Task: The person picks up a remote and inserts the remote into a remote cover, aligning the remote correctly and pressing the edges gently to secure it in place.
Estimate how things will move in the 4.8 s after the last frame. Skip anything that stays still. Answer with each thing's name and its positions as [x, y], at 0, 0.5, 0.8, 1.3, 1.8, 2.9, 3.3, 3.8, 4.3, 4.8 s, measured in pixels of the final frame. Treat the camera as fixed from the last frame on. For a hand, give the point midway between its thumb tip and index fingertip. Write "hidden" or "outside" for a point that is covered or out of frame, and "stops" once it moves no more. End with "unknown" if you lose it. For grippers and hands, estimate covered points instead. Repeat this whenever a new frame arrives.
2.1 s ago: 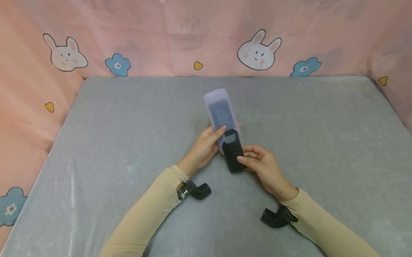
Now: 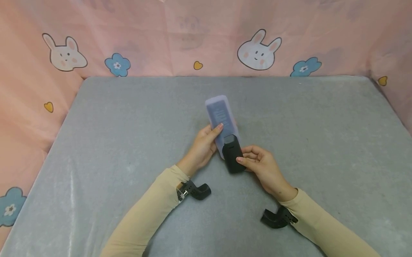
translucent lavender remote cover: [222, 126] [224, 127] [223, 126] [224, 127] [225, 128] [227, 128] [224, 129] [220, 127] [225, 131] [230, 136]
left hand: [231, 123] [233, 124] [231, 124] [232, 125] [234, 126] [235, 127] [232, 125] [228, 123] [232, 127] [237, 131]
right hand: [243, 155] [243, 155] [244, 155] [244, 154] [244, 154] [243, 153] [244, 152] [246, 150] stops

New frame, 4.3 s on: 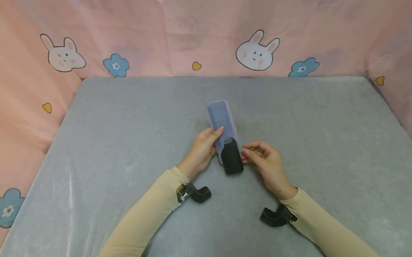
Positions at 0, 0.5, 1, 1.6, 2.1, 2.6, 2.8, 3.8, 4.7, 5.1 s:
black remote control: [227, 140] [230, 144] [230, 145] [230, 146] [229, 143] [231, 144] [232, 145] [234, 147] [229, 144] [226, 143]
translucent lavender remote cover: [223, 131] [228, 136] [229, 136] [230, 138] [226, 135] [228, 136] [229, 136] [231, 138] [226, 137] [224, 135]
left hand: [231, 127] [235, 131] [235, 131] [236, 132] [232, 129] [234, 129] [235, 129] [238, 132] [231, 128] [230, 128]
right hand: [249, 149] [247, 151] [248, 151] [250, 151] [248, 152] [249, 151] [249, 151] [249, 154] [248, 157] [248, 158]

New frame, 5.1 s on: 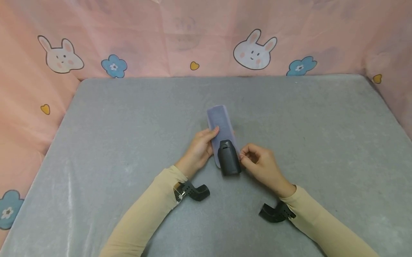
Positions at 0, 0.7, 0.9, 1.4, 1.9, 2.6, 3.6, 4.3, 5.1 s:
black remote control: [224, 142] [224, 141] [225, 141] [224, 141] [224, 140] [225, 141] [224, 140] [225, 140] [233, 129]
translucent lavender remote cover: [222, 135] [222, 133] [223, 133] [221, 134] [220, 133] [223, 132] [222, 132] [223, 131] [233, 119]
right hand: [245, 157] [242, 155] [242, 155] [245, 154] [246, 155] [245, 150] [242, 153] [235, 143] [242, 126]

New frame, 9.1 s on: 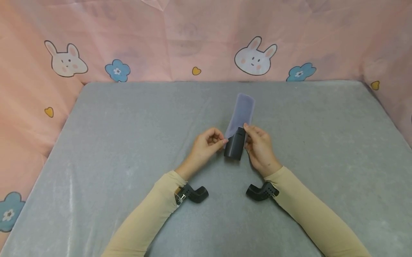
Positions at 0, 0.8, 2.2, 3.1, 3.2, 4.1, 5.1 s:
black remote control: [239, 128] [236, 132] stops
left hand: [231, 141] [231, 143] [233, 146] [227, 148] [227, 148] [229, 147] [230, 151]

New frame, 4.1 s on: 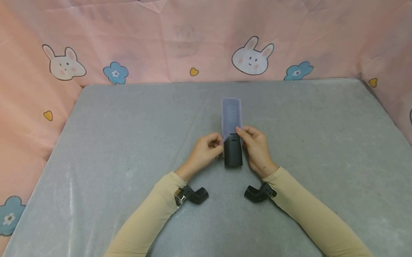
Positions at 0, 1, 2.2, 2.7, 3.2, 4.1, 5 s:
black remote control: [232, 134] [234, 133] [219, 133] [205, 124] stops
translucent lavender remote cover: [232, 127] [234, 126] [216, 125] [200, 118] [196, 120] [199, 119] [201, 121]
left hand: [227, 147] [228, 151] [229, 136] [215, 126] [208, 116] [217, 120] [214, 118]
right hand: [242, 130] [244, 129] [235, 132] [230, 139] [224, 145] [224, 144] [234, 135]

